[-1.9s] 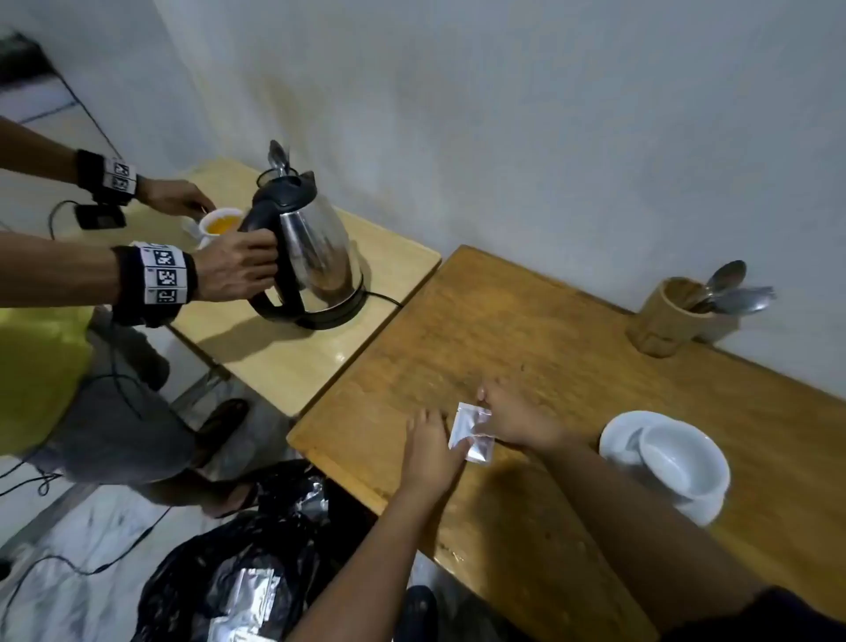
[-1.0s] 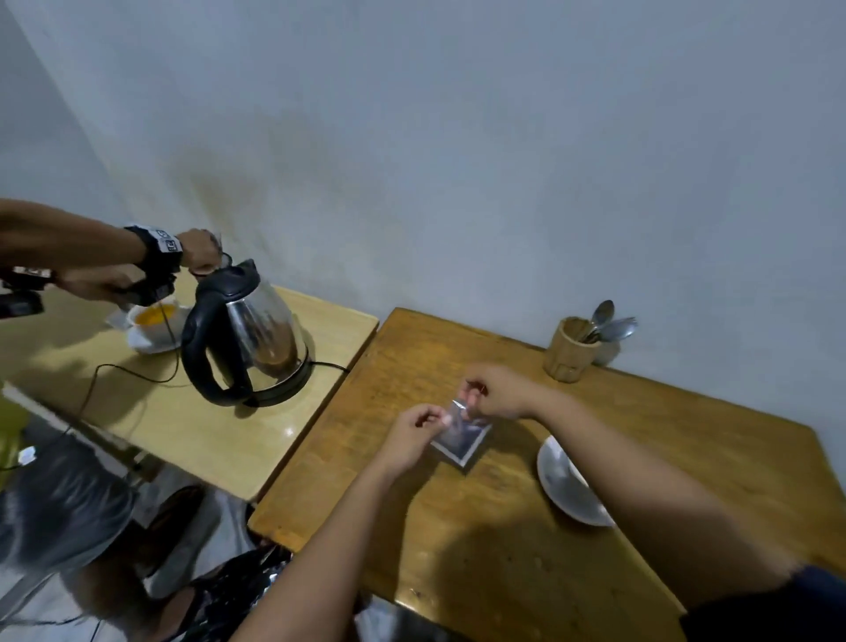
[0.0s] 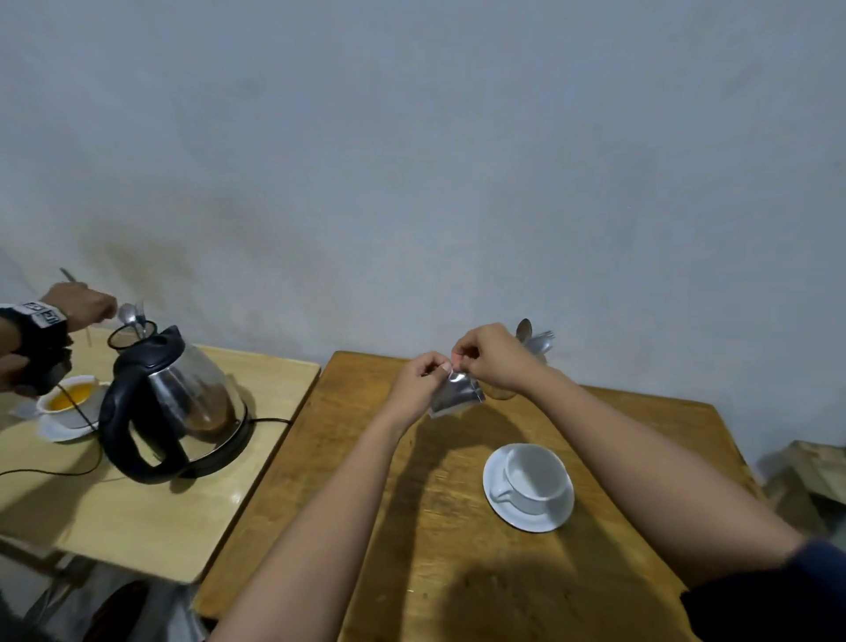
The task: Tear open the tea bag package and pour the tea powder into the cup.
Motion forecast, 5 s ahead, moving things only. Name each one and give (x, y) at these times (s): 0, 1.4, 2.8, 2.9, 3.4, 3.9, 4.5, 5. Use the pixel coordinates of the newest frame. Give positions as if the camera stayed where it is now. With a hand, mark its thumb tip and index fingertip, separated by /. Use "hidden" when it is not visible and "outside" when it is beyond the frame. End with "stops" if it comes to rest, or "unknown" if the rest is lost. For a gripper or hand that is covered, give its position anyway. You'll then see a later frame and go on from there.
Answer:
silver foil tea sachet: (456, 393) (458, 385) (366, 392) (362, 405) (352, 428) (397, 417) (536, 396) (567, 452)
narrow silver foil strip: hidden hidden (432, 464) (424, 488) (401, 534) (409, 533) hidden hidden
left hand: (448, 366)/(456, 373) (467, 356)/(470, 366) (355, 370)/(357, 371) (352, 385)/(353, 385) (342, 408)/(345, 405) (388, 396)/(388, 394) (520, 379)/(522, 379) (556, 450)/(558, 419)
right hand: (457, 364)/(456, 369) (473, 363)/(467, 364) (444, 435)/(428, 440) (438, 461)/(423, 464) (416, 505)/(398, 512) (429, 494)/(411, 486) (535, 411)/(538, 413) (573, 457)/(570, 451)

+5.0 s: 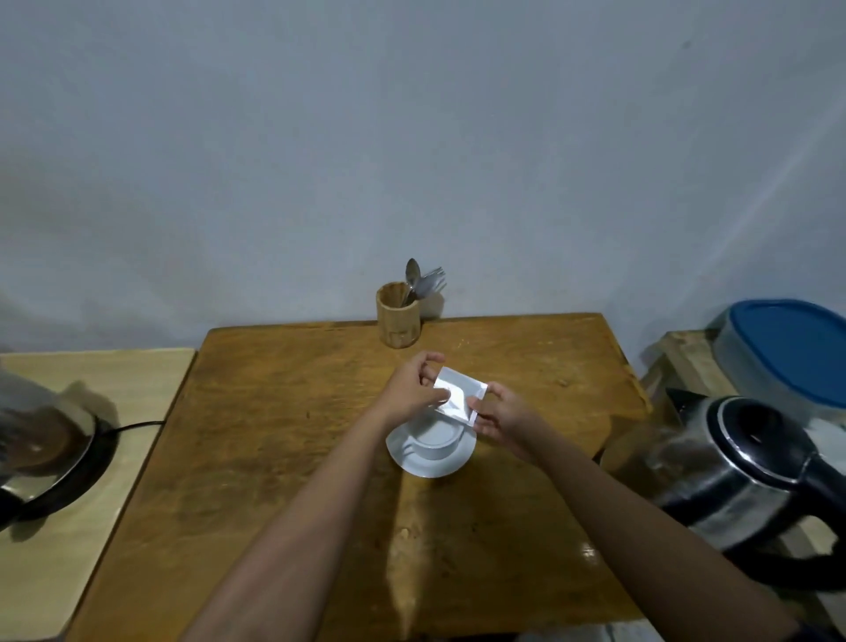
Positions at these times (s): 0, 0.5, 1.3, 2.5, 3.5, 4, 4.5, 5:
silver foil tea sachet: (459, 396) (452, 406) (437, 407) (434, 406) (411, 395) (321, 492) (322, 504) (323, 505)
left hand: (447, 396)/(448, 363) (438, 395)/(441, 391) (419, 406)/(422, 409) (421, 396)/(427, 398) (394, 387)/(399, 389) (300, 490)/(288, 496) (299, 504)/(297, 482) (297, 508)/(292, 475)
right hand: (464, 400)/(462, 393) (462, 400)/(466, 398) (451, 396)/(444, 403) (448, 394)/(447, 402) (415, 388)/(413, 389) (328, 477)/(322, 480) (324, 496)/(318, 481) (336, 512)/(320, 484)

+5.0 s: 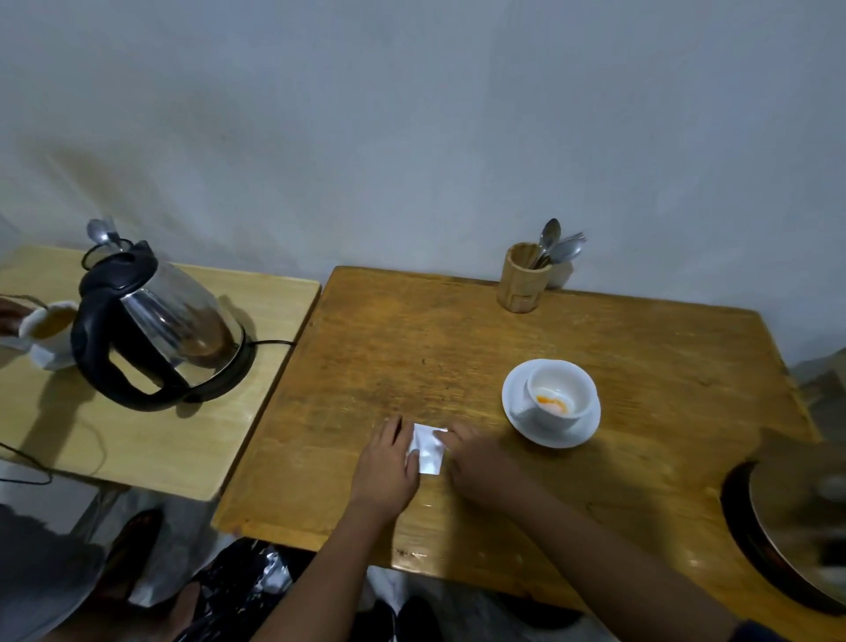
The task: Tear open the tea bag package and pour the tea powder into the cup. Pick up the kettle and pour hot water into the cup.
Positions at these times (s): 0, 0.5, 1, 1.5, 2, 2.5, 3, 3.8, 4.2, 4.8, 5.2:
steel electric kettle with black handle: (800, 523) (800, 523) (800, 523) (800, 523) (835, 501) (819, 497) (819, 484) (684, 410) (662, 406) (662, 398) (661, 398)
left hand: (415, 445)/(409, 413) (467, 426)/(459, 412) (530, 405)/(532, 408) (524, 398)/(530, 395) (526, 394)/(528, 388) (526, 395)/(527, 390) (526, 395)/(525, 396) (521, 386)/(526, 397) (518, 384)/(521, 389) stops
right hand: (451, 457)/(435, 428) (640, 417)/(620, 397) outside outside outside outside outside outside (831, 325)/(794, 372) (793, 309)/(828, 352) (788, 313)/(830, 357)

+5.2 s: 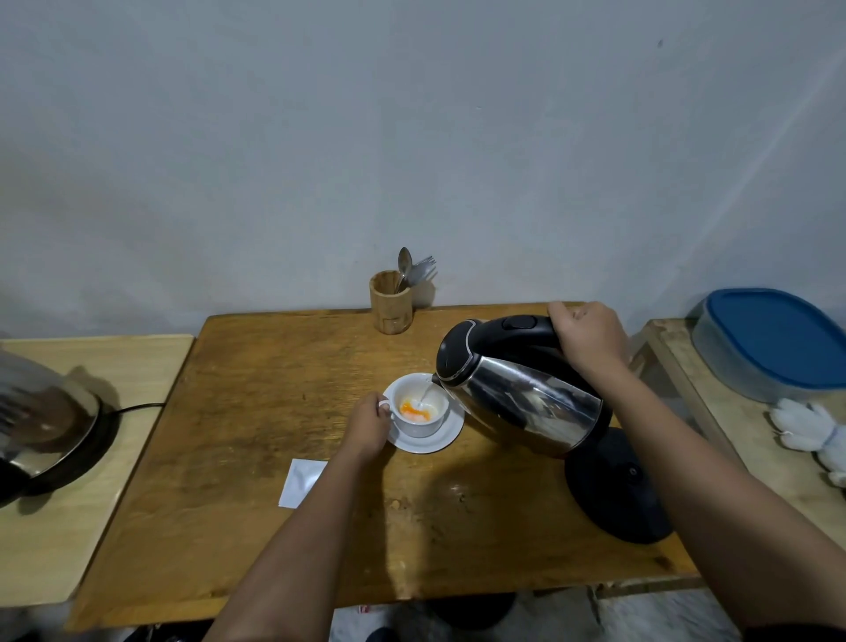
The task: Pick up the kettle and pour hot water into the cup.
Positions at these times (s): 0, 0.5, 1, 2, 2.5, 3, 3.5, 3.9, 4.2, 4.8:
steel electric kettle with black handle: (521, 388) (527, 394) (529, 397) (526, 395) (525, 400) stops
right hand: (554, 306)/(577, 336) (553, 310)/(575, 342) (557, 315)/(581, 346) (554, 313)/(572, 345) (551, 316)/(571, 350) (551, 317)/(570, 349) (549, 318)/(567, 351) (548, 319)/(565, 354) (547, 320)/(566, 355) (574, 324)/(581, 360)

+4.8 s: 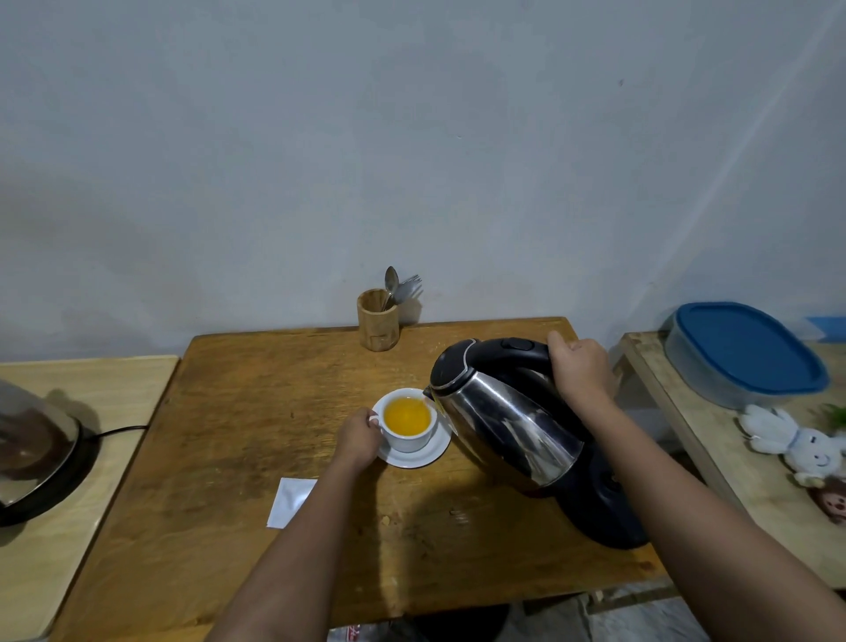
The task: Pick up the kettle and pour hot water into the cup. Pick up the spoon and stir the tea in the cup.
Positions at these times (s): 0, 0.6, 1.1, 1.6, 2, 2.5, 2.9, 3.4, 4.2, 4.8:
steel electric kettle with black handle: (509, 414) (582, 397) (651, 438) (659, 454) (651, 458) (655, 467) (659, 467) (663, 456) stops
right hand: (553, 336)/(560, 370) (680, 353)/(650, 377) (773, 443)/(758, 463) (787, 488)/(771, 501) (775, 473)/(758, 490) (788, 498)/(766, 517) (787, 489)/(769, 500) (768, 400)/(753, 402) (408, 318)/(402, 321) (394, 293)/(399, 298)

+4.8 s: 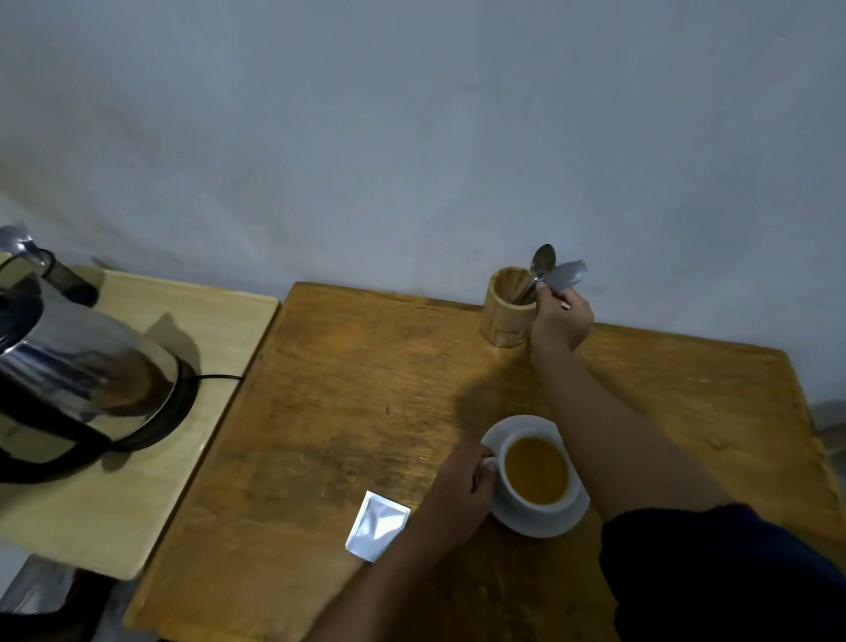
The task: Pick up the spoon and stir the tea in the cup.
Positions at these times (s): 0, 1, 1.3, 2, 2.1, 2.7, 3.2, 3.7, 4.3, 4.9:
metal spoon: (555, 281) (577, 444) (566, 479) (562, 496) (553, 489) (557, 475) (547, 499) (559, 481) (562, 500) (544, 478)
right hand: (546, 284)/(549, 289) (586, 439)/(591, 448) (594, 477)/(583, 478) (581, 475)/(577, 477) (570, 463)/(568, 467) (588, 450)/(582, 467) (550, 473)/(546, 467) (551, 459)/(548, 457) (535, 461)/(547, 475) (580, 432)/(567, 454)

